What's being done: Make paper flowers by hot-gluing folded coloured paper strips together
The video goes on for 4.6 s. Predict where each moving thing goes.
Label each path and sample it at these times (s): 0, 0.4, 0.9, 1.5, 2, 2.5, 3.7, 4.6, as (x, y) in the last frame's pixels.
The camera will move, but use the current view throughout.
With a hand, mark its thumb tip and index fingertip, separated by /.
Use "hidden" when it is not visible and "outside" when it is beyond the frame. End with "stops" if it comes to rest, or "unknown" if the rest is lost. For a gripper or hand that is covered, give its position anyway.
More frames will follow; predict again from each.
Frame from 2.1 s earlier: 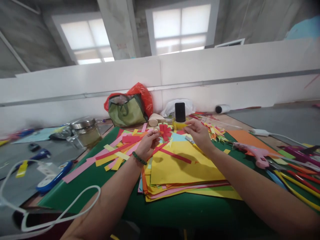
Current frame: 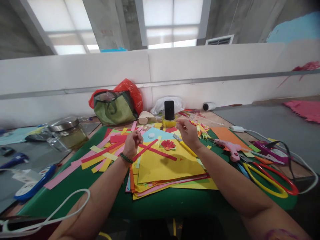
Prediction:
red paper strip: (158, 152) (158, 152) (158, 152) (158, 152) (154, 150) (156, 154) (115, 161) (115, 161)
long red paper strip: (144, 151) (144, 151) (144, 151) (144, 151) (144, 151) (146, 147) (102, 159) (102, 159)
left hand: (139, 134)/(138, 137) (145, 131)/(144, 131) (161, 141)/(163, 147) (162, 141)/(160, 148) (138, 126)/(138, 138) (144, 152)/(146, 148) (152, 145)/(156, 140) (155, 142)/(156, 134)
right hand: (178, 124)/(174, 122) (175, 127)/(171, 127) (159, 147)/(160, 135) (164, 143)/(165, 130) (168, 155)/(173, 156) (168, 161)/(167, 161) (170, 143)/(171, 139) (158, 145)/(155, 144)

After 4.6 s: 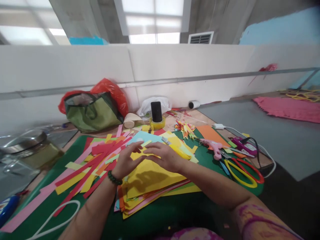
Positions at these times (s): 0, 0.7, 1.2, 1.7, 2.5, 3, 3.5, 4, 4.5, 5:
left hand: (144, 153)/(143, 143) (150, 158)/(150, 159) (150, 161)/(151, 151) (150, 166)/(150, 160) (151, 169)/(153, 154) (149, 162)/(151, 155) (151, 163)/(153, 157) (151, 163)/(153, 157) (148, 160)/(151, 156) (150, 168)/(153, 157)
right hand: (146, 157)/(143, 156) (150, 158)/(145, 160) (144, 167)/(148, 166) (144, 170)/(153, 168) (145, 176)/(153, 174) (147, 166)/(150, 167) (150, 165)/(152, 169) (152, 163)/(152, 168) (153, 163)/(152, 168) (145, 169)/(151, 170)

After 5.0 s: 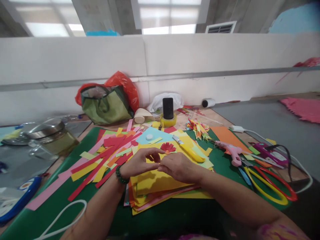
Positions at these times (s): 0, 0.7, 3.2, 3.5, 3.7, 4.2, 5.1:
left hand: (162, 167)/(165, 156) (151, 165)/(157, 144) (118, 134)/(109, 135) (113, 125)/(107, 128) (119, 113)/(114, 111) (170, 181)/(172, 167) (167, 181)/(172, 183)
right hand: (157, 167)/(162, 169) (152, 197)/(162, 185) (156, 179)/(162, 176) (152, 183)/(162, 176) (149, 188)/(163, 177) (165, 230)/(169, 213) (245, 146)/(246, 143)

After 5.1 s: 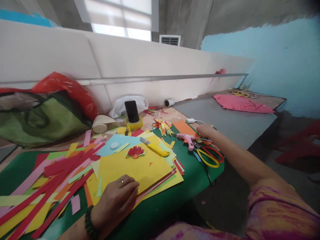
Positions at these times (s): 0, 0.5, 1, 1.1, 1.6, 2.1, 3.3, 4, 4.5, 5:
small green paper scrap: hidden hidden (175, 136) (165, 141) (124, 173) (126, 172) (125, 173) (126, 175) (124, 178) (124, 177)
left hand: (135, 188)/(140, 188) (135, 187)/(139, 191) (135, 186)/(139, 189) (134, 183)/(137, 186) (125, 171)/(124, 175) (128, 171)/(125, 177) (130, 173)/(130, 183) (131, 176)/(127, 186) (128, 175)/(126, 184) (127, 174)/(126, 183)
right hand: (197, 135)/(197, 132) (198, 136)/(200, 135) (179, 136)/(176, 135) (170, 136)/(167, 141) (126, 170)/(123, 165) (128, 169)/(127, 160) (126, 171)/(129, 162) (131, 171)/(129, 165) (129, 181)/(124, 182) (128, 177)/(127, 179)

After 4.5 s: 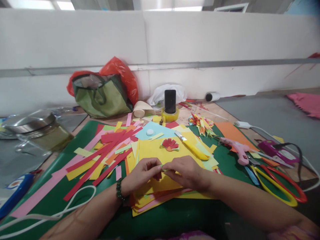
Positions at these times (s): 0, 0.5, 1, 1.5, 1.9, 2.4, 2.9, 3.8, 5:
small green paper scrap: (163, 169) (163, 168) (163, 169) (153, 152) hidden hidden hidden hidden hidden
light green paper sheet: (109, 129) (109, 129) (109, 129) (109, 129) (109, 129) (109, 129) (110, 133) (105, 154) (158, 177)
bunch of coloured paper strips: (92, 160) (92, 160) (92, 160) (92, 160) (92, 160) (92, 160) (103, 130) (88, 126) (110, 146)
left hand: (167, 166)/(161, 174) (166, 165)/(161, 173) (167, 168)/(163, 169) (153, 153)/(150, 155) (120, 147)/(122, 145) (119, 150)/(122, 152) (99, 135)/(101, 134) (93, 143)/(94, 142) (108, 155)/(106, 144)
right hand: (166, 172)/(161, 171) (165, 168)/(163, 169) (164, 170)/(163, 172) (168, 169)/(165, 171) (166, 202)/(160, 180) (167, 193)/(162, 179) (166, 190)/(164, 180) (168, 168)/(162, 158) (182, 194)/(170, 196)

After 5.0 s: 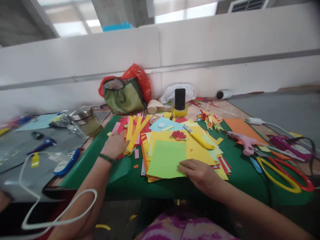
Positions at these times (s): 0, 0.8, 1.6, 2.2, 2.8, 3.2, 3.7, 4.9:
light green paper sheet: (167, 159) (174, 154) (174, 153) (174, 153) (174, 150) (174, 151) stops
left hand: (129, 139)/(127, 132) (163, 158)/(154, 162) (160, 166)/(162, 169) (161, 163)/(158, 166) (159, 163)/(161, 165) (161, 162)/(158, 169) (161, 163)/(157, 167) (161, 164)/(158, 161)
right hand: (186, 169)/(176, 171) (189, 157)/(193, 161) (193, 165)/(189, 166) (188, 162)/(187, 156) (195, 161)/(191, 163) (190, 161)/(190, 166) (189, 161)/(190, 166) (190, 163)/(191, 168)

